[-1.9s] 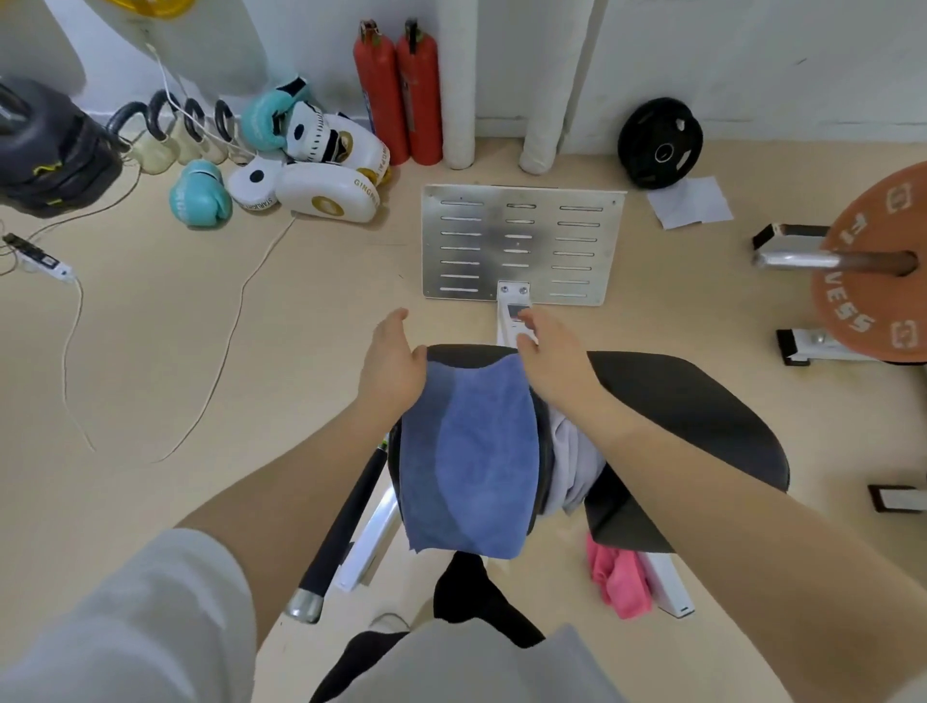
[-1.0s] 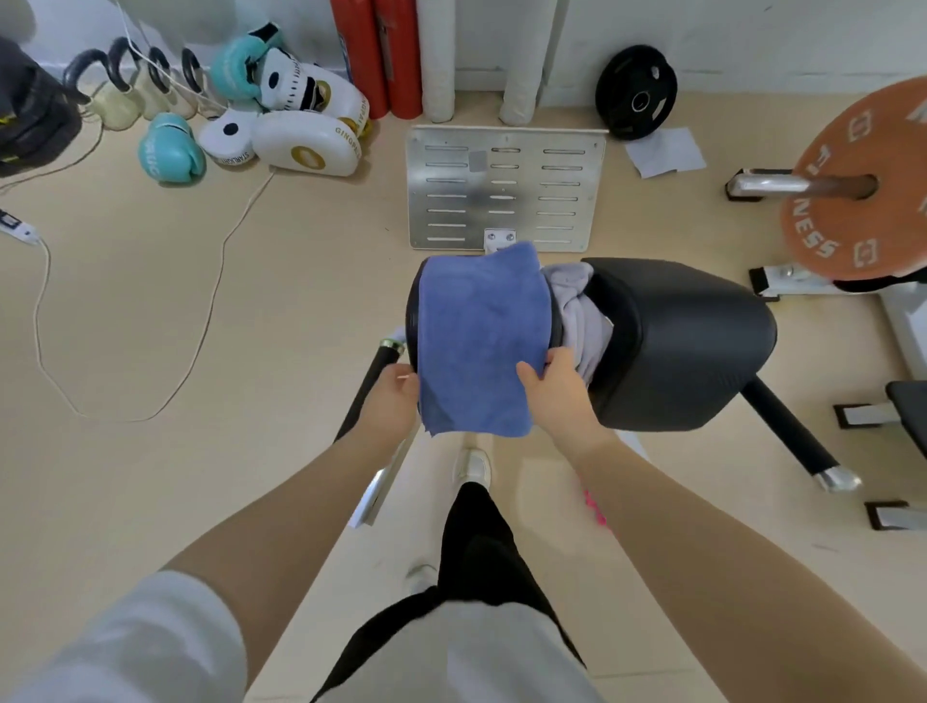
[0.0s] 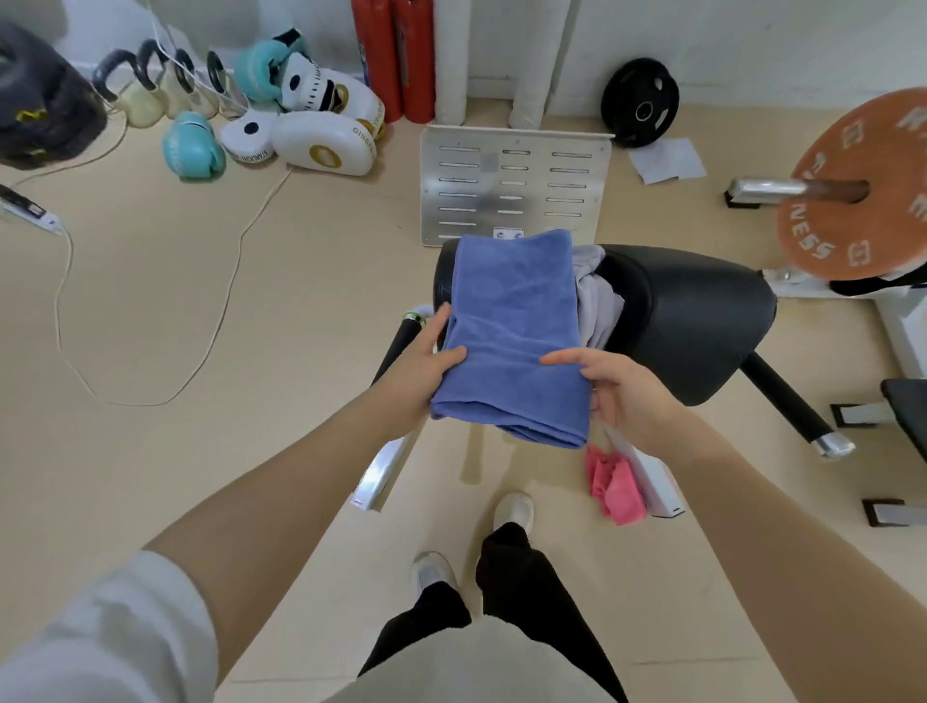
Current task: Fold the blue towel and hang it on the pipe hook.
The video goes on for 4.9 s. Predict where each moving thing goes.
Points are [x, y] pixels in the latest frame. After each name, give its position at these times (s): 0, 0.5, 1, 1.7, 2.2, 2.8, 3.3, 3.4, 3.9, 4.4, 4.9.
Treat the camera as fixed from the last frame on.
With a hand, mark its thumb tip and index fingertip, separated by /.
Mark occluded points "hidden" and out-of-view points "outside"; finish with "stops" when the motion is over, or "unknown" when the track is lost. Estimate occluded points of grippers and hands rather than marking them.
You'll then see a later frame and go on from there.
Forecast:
blue towel: [514, 336] [541, 255] [531, 262] [529, 254] [534, 271] [530, 266] [365, 240] [252, 246] outside outside outside
left hand: [467, 340]/[459, 306] [462, 273]/[496, 254] [497, 230]/[501, 248] [477, 214]/[479, 216] [556, 258]/[555, 234] [520, 271]/[508, 247] [366, 210]/[344, 115] [268, 201]/[261, 107] [19, 132]/outside outside outside
right hand: [578, 373]/[541, 363] [583, 244]/[567, 253] [565, 260]/[561, 271] [568, 214]/[579, 235] [577, 247]/[586, 268] [542, 271]/[548, 281] [407, 236]/[378, 220] [319, 229]/[283, 221] [16, 106]/[4, 101] outside outside

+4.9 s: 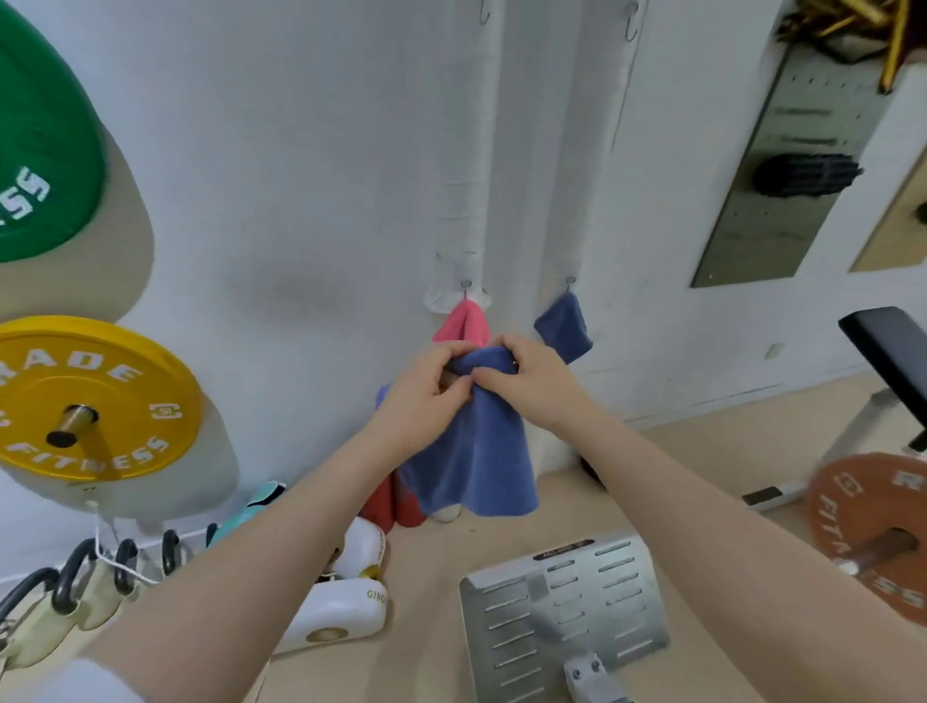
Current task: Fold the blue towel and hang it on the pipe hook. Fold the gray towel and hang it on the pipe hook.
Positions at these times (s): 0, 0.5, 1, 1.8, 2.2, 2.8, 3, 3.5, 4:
blue towel: [471, 442] [407, 231] [458, 85] [477, 72] [473, 72] hidden hidden hidden hidden
left hand: [469, 373]/[484, 349] [435, 204]/[437, 189] [459, 36]/[460, 35] [470, 28]/[471, 15] [446, 183]/[457, 165] [519, 512]/[525, 527] outside unknown
right hand: [476, 369]/[479, 364] [447, 215]/[426, 195] [487, 30]/[473, 26] [499, 58]/[489, 60] [485, 182]/[486, 174] [549, 542]/[544, 553] outside unknown

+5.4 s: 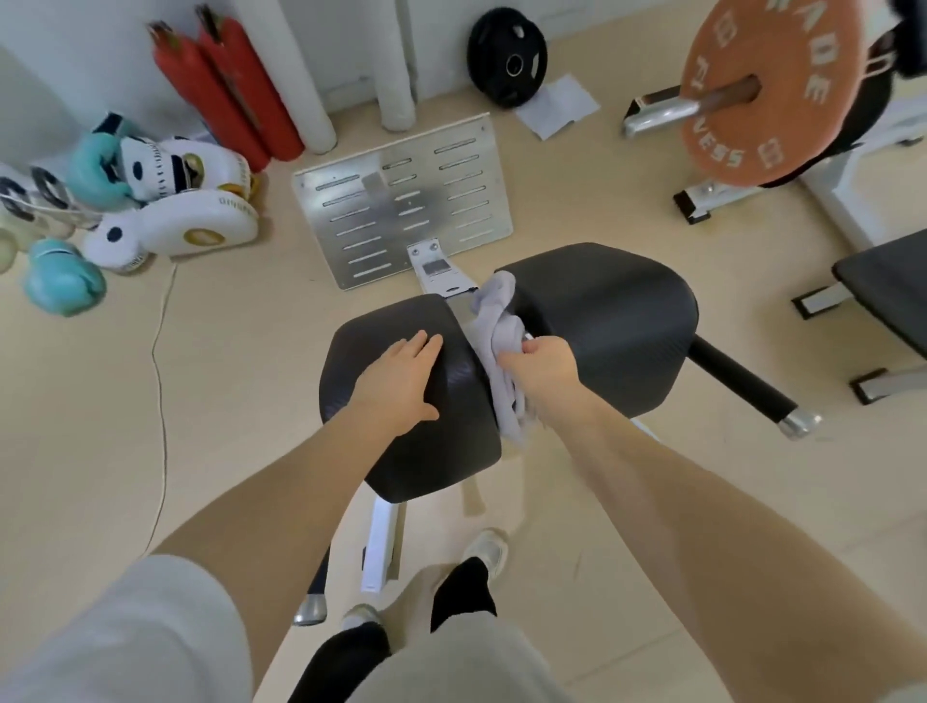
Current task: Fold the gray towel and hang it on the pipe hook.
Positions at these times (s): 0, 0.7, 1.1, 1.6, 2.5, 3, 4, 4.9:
gray towel: [497, 348] [340, 384] [86, 509] [4, 683] [157, 598] [327, 487] [439, 543] [459, 571]
left hand: [437, 403]/[439, 330] [301, 426]/[322, 435] outside outside outside [155, 573]/[159, 569] [479, 574]/[469, 507] [457, 526]/[491, 500]
right hand: [505, 355]/[513, 374] [233, 364]/[207, 347] [115, 424]/[97, 400] outside [213, 471]/[189, 509] [419, 365]/[401, 394] [428, 507]/[432, 517] [427, 526]/[379, 483]

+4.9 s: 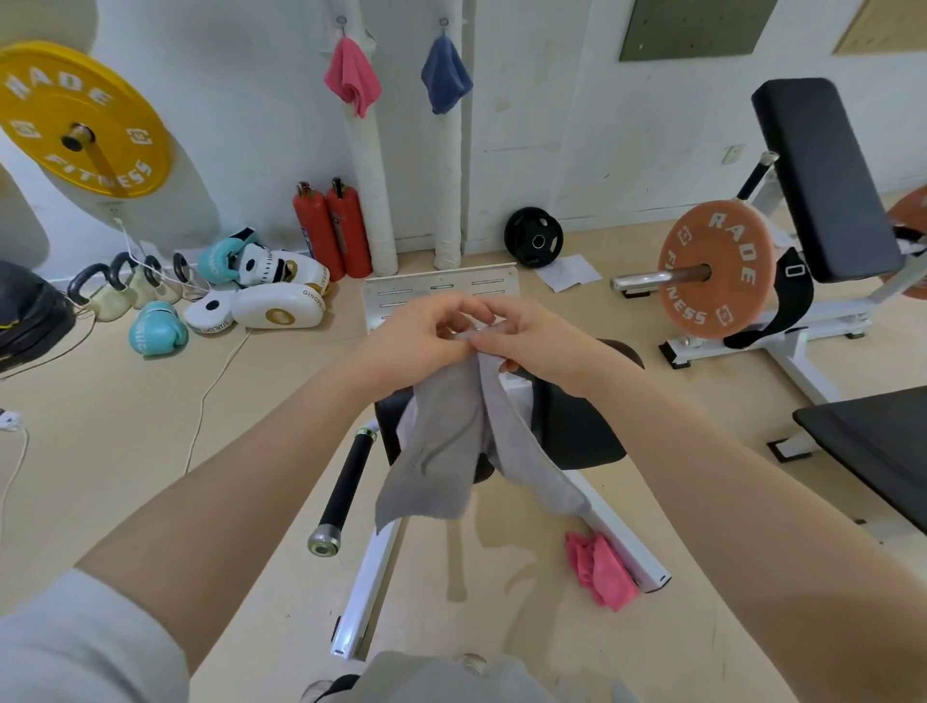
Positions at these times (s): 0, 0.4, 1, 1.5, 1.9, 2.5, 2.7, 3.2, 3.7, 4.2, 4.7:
gray towel: [466, 428] [498, 433] [474, 436] [473, 440] [470, 462] [450, 414] [443, 423] [420, 426] [422, 401] [438, 403] [447, 401]
left hand: [478, 345]/[496, 322] [484, 361]/[477, 360] [477, 315]/[499, 322] [462, 326]/[481, 354] [465, 326]/[481, 363] [400, 265]/[419, 283] [357, 263]/[363, 272] [378, 303]/[365, 331] [329, 263]/[343, 299] [342, 283]/[342, 319] [332, 294]/[342, 317]
right hand: [466, 335]/[448, 318] [489, 341]/[491, 349] [476, 340]/[472, 338] [460, 346]/[461, 353] [443, 348]/[473, 326] [481, 414]/[482, 413] [506, 458]/[515, 458] [536, 382]/[508, 384] [525, 409]/[509, 410] [562, 345]/[551, 342] [540, 331]/[578, 339]

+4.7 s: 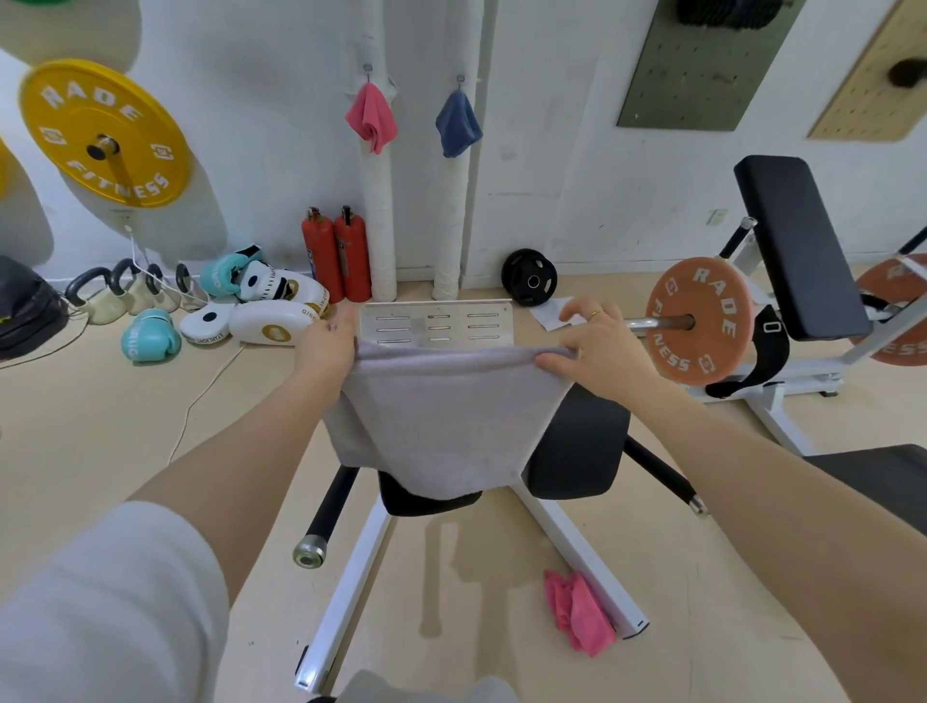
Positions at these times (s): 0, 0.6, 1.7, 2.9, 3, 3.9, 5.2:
gray towel: [446, 416] [468, 405] [469, 412] [438, 397] [436, 395] [476, 384] [48, 287]
left hand: [347, 308]/[353, 330] [385, 322]/[385, 320] [469, 298]/[498, 311] [433, 286]/[440, 293] [427, 279]/[437, 290] [353, 291]/[458, 324] outside/[32, 267]
right hand: [537, 356]/[571, 366] [541, 340]/[538, 334] [475, 311]/[489, 306] [503, 334]/[521, 346] [497, 340]/[514, 364] [500, 267]/[487, 250] [66, 229]/[66, 235]

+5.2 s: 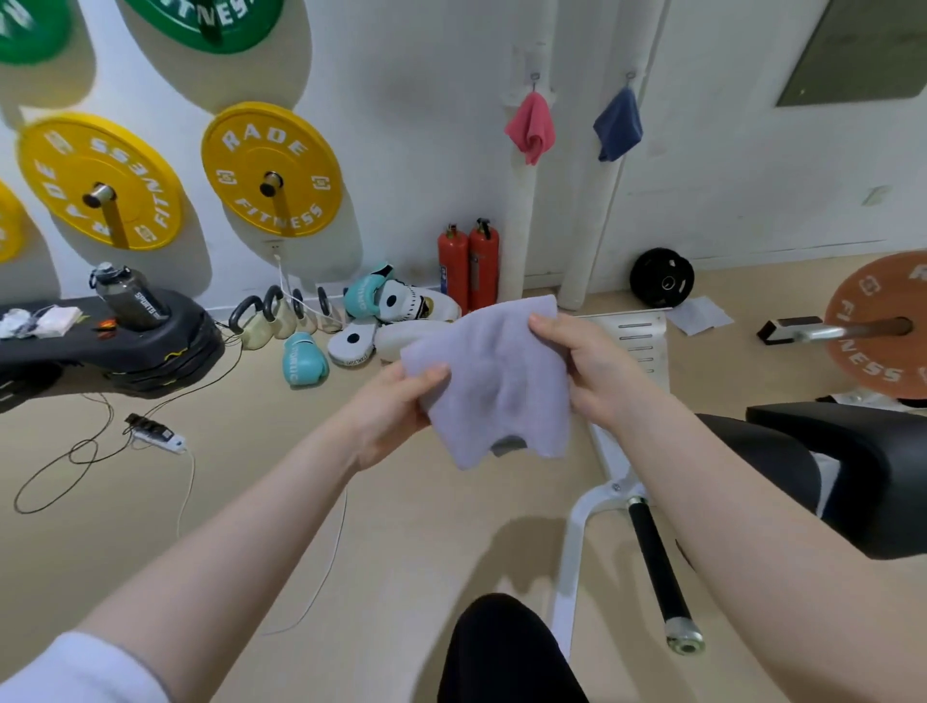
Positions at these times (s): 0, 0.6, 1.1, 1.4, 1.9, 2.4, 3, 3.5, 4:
gray towel: [497, 380] [472, 226] [527, 111] [531, 106] [534, 80] [550, 12] outside outside outside
left hand: [453, 364]/[466, 356] [417, 191]/[420, 191] [495, 103]/[487, 68] [503, 111]/[501, 61] [515, 23]/[519, 28] outside outside outside outside
right hand: [522, 318]/[500, 320] [518, 183]/[512, 169] [556, 85]/[554, 70] [578, 57]/[553, 74] [537, 32]/[532, 33] outside outside outside outside

